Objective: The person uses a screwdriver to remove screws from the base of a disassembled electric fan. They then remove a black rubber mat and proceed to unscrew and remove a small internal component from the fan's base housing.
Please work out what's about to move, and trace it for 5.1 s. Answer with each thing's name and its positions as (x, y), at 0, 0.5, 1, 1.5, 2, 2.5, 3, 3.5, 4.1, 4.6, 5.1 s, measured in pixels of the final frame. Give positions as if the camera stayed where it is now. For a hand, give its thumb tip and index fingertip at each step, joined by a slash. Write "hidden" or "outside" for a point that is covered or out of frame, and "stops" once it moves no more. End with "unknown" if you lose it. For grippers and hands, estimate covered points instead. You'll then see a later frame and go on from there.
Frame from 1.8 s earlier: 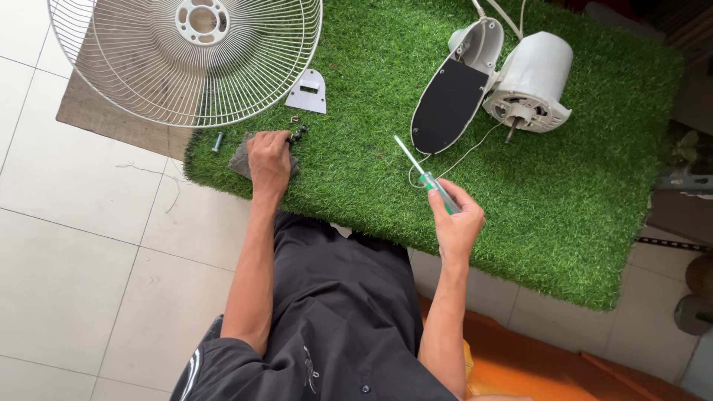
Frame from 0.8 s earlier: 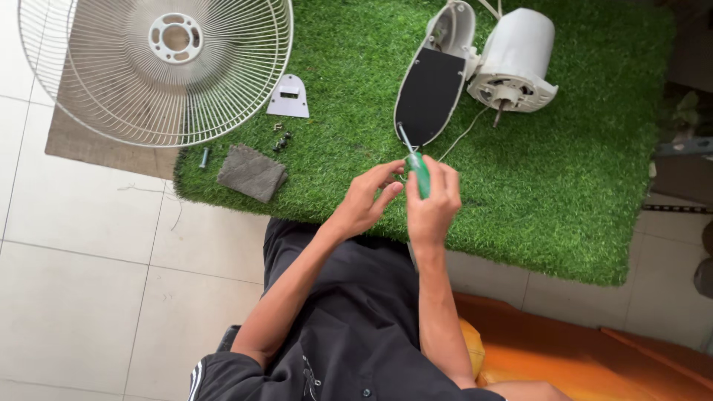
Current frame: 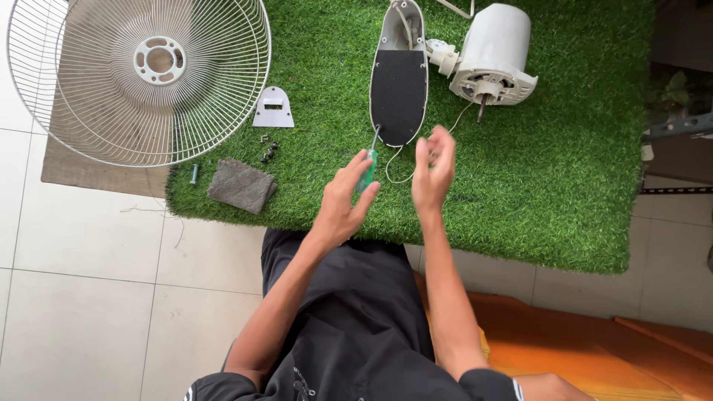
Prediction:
green-handled screwdriver: (371, 157) (362, 152) (367, 150) (363, 152) (363, 165) (368, 156) (363, 153) stops
left hand: (376, 187)/(369, 158) (356, 178)/(357, 156) (360, 171)/(364, 155) (363, 171)/(361, 159) (368, 184)/(360, 170) (368, 172)/(361, 160) (357, 176)/(362, 159) (362, 164)/(351, 146) (352, 168)/(355, 155) (363, 168)/(350, 153) (358, 170)/(358, 156)
right hand: (421, 142)/(434, 129) (406, 112)/(409, 108) (406, 109)/(402, 119) (410, 111)/(406, 116) (410, 111)/(408, 111) (412, 109)/(408, 114) (411, 107)/(405, 110) (412, 108)/(405, 112) (402, 111)/(402, 113) (407, 108)/(412, 99) (402, 109)/(407, 104)

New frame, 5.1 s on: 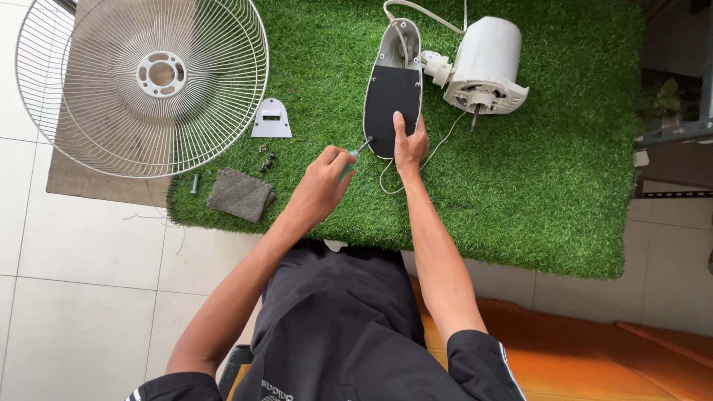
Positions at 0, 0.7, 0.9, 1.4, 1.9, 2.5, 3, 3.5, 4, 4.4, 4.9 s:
left hand: (353, 173)/(352, 160) (358, 180)/(359, 164) (355, 172)/(348, 163) (351, 177)/(352, 162) (360, 166)/(351, 156) (349, 177)/(351, 159) (349, 180)/(346, 160) (346, 171)/(343, 158) (332, 175)/(345, 157) (347, 170)/(334, 164) (342, 180)/(346, 165)

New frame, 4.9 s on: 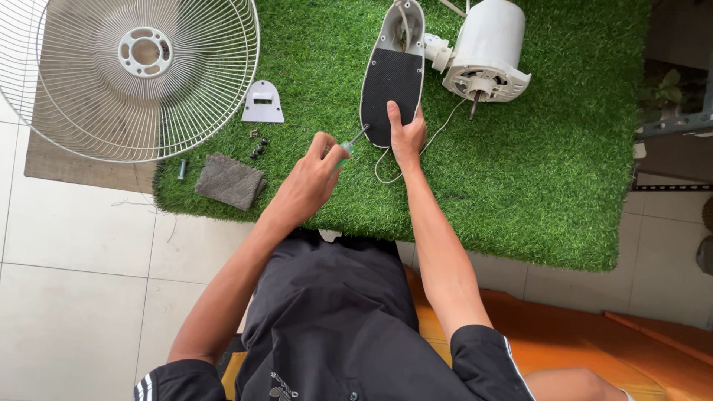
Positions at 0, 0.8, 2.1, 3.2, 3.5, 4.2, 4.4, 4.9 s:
left hand: (339, 168)/(343, 152) (345, 166)/(337, 148) (335, 165)/(337, 149) (344, 160)/(335, 151) (348, 159)/(340, 145) (349, 160)/(336, 149) (352, 159)/(335, 151) (349, 164)/(339, 149)

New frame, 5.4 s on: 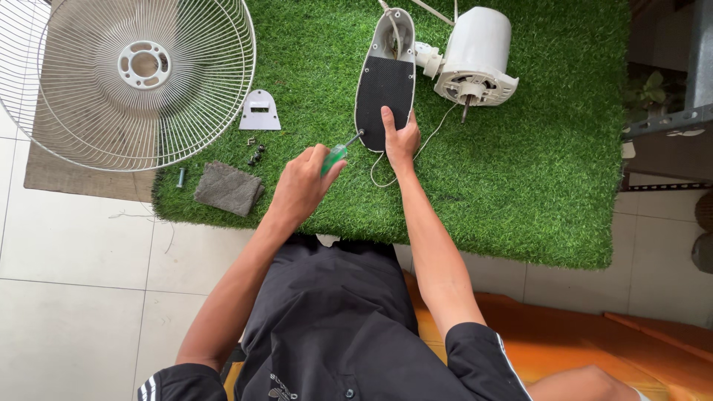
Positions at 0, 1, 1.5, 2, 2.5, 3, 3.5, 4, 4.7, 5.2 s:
left hand: (343, 164)/(327, 157) (345, 165)/(331, 152) (343, 172)/(345, 153) (343, 163)/(331, 159) (332, 169)/(338, 148) (338, 159)/(323, 150) (333, 167)/(324, 154) (334, 174)/(323, 152) (329, 164)/(321, 157) (324, 167)/(319, 161)
right hand: (384, 107)/(392, 103) (385, 108)/(393, 104) (385, 108)/(393, 105) (385, 109)/(393, 104) (385, 110)/(392, 106) (386, 109)/(393, 105) (385, 109)/(394, 104) (386, 109)/(393, 105) (396, 112)/(412, 100) (364, 138)/(365, 126)

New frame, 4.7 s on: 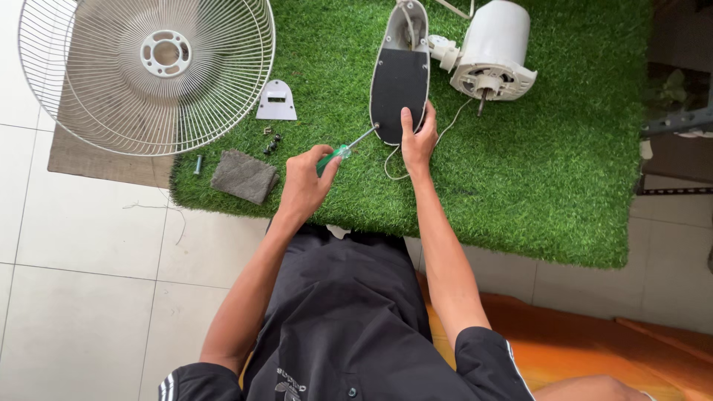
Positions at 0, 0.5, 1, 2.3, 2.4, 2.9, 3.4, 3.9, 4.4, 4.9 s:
green-handled screwdriver: (342, 151) (338, 157) (338, 157) (328, 165) (326, 165) (321, 167) (343, 156) (345, 153) (347, 154) (353, 150)
left hand: (338, 159)/(331, 151) (333, 161)/(328, 156) (328, 163)/(328, 159) (317, 170)/(317, 166) (316, 171)/(317, 167) (311, 173)/(312, 169) (339, 163)/(336, 156) (341, 160)/(338, 154) (344, 161)/(339, 156) (355, 166)/(347, 150)
right hand: (405, 109)/(421, 98) (373, 135)/(374, 123) (374, 129)/(378, 121) (372, 130)/(386, 121) (377, 124)/(384, 119) (378, 130)/(380, 118) (384, 128)/(383, 117) (382, 128)/(383, 120) (381, 128)/(382, 121) (394, 131)/(435, 107)

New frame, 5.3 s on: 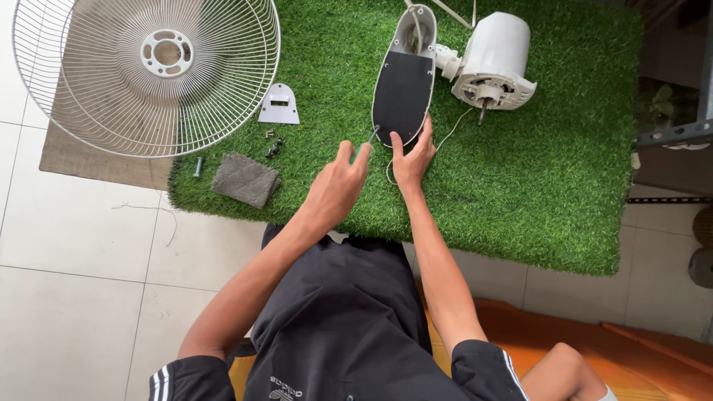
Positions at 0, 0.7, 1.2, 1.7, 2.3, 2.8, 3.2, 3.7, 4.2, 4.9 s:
green-handled screwdriver: (364, 148) (352, 142) (344, 139) (342, 142) (347, 146) (339, 151) (293, 154) (237, 149) (239, 146) (329, 125)
small dark screw: (378, 127) (381, 126) (380, 126) (381, 126) (378, 127) (378, 125) (375, 125) (302, 145) (276, 149) hidden
left hand: (360, 170)/(363, 149) (345, 151)/(342, 139) (336, 148)/(331, 135) (331, 139)/(330, 137) (341, 157)/(337, 143) (329, 165)/(325, 150) (275, 174)/(275, 157) (224, 176)/(225, 161) (233, 176)/(230, 162) (326, 152)/(318, 138)
right hand: (392, 131)/(428, 112) (392, 131)/(427, 112) (391, 131)/(425, 111) (384, 138)/(405, 121) (376, 128)/(378, 122) (375, 131)/(379, 120) (376, 128)/(378, 120) (303, 149)/(303, 143) (279, 156)/(281, 144) (402, 78)/(420, 55)

